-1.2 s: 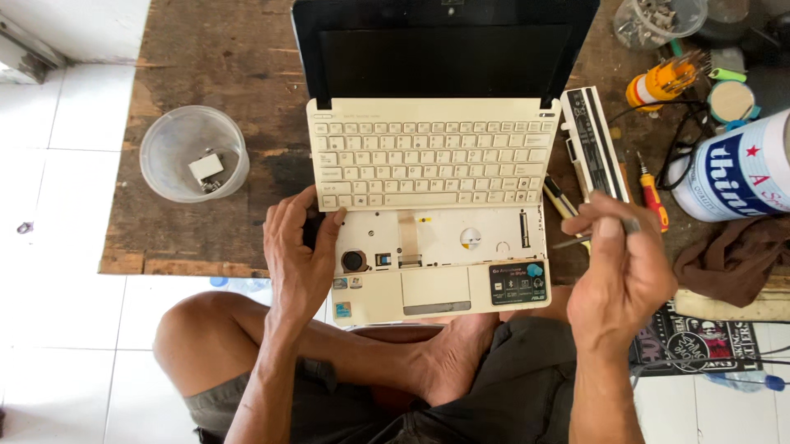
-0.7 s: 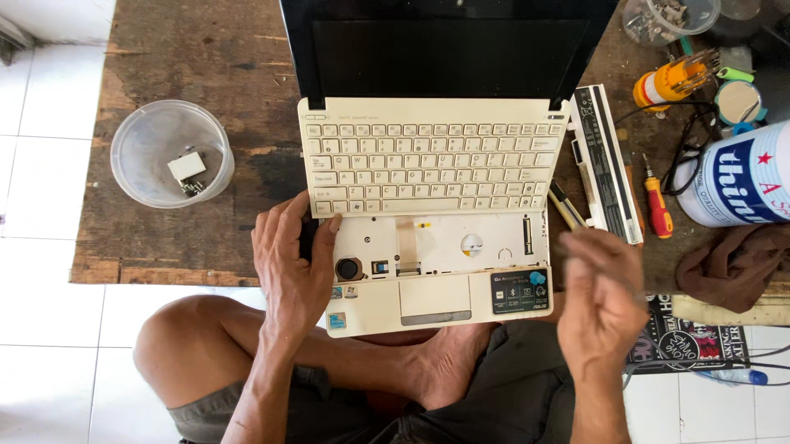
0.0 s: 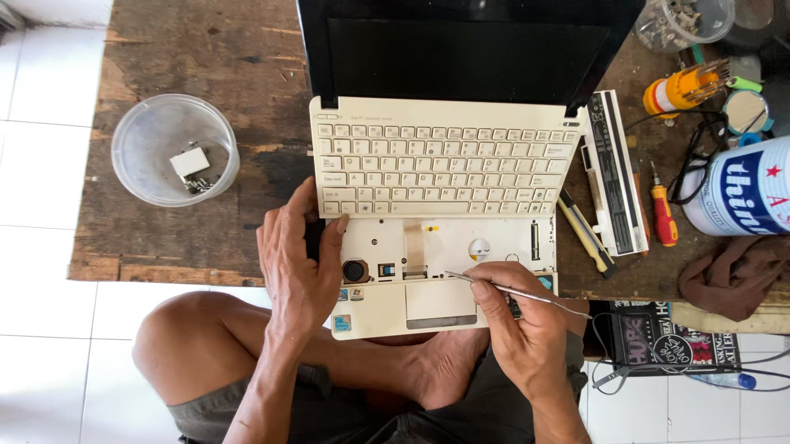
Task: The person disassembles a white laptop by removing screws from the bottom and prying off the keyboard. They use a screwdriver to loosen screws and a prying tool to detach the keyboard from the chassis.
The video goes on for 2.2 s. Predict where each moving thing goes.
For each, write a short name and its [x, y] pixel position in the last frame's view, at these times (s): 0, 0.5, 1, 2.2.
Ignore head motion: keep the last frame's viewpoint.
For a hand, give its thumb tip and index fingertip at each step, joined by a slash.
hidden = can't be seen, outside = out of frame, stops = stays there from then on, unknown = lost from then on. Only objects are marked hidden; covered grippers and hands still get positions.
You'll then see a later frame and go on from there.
thin metal prying tool: [513, 291] [610, 365] hidden [602, 187]
white laptop keyboard: [443, 170] [447, 180] [457, 183] [460, 209]
black-framed eyeglasses: [690, 175] [690, 175] hidden outside
left hand: [338, 222]/[314, 183] [342, 229]/[326, 194] [345, 240]/[324, 193] [327, 274]/[285, 215]
right hand: [479, 286]/[471, 275] [563, 307]/[549, 281] unknown

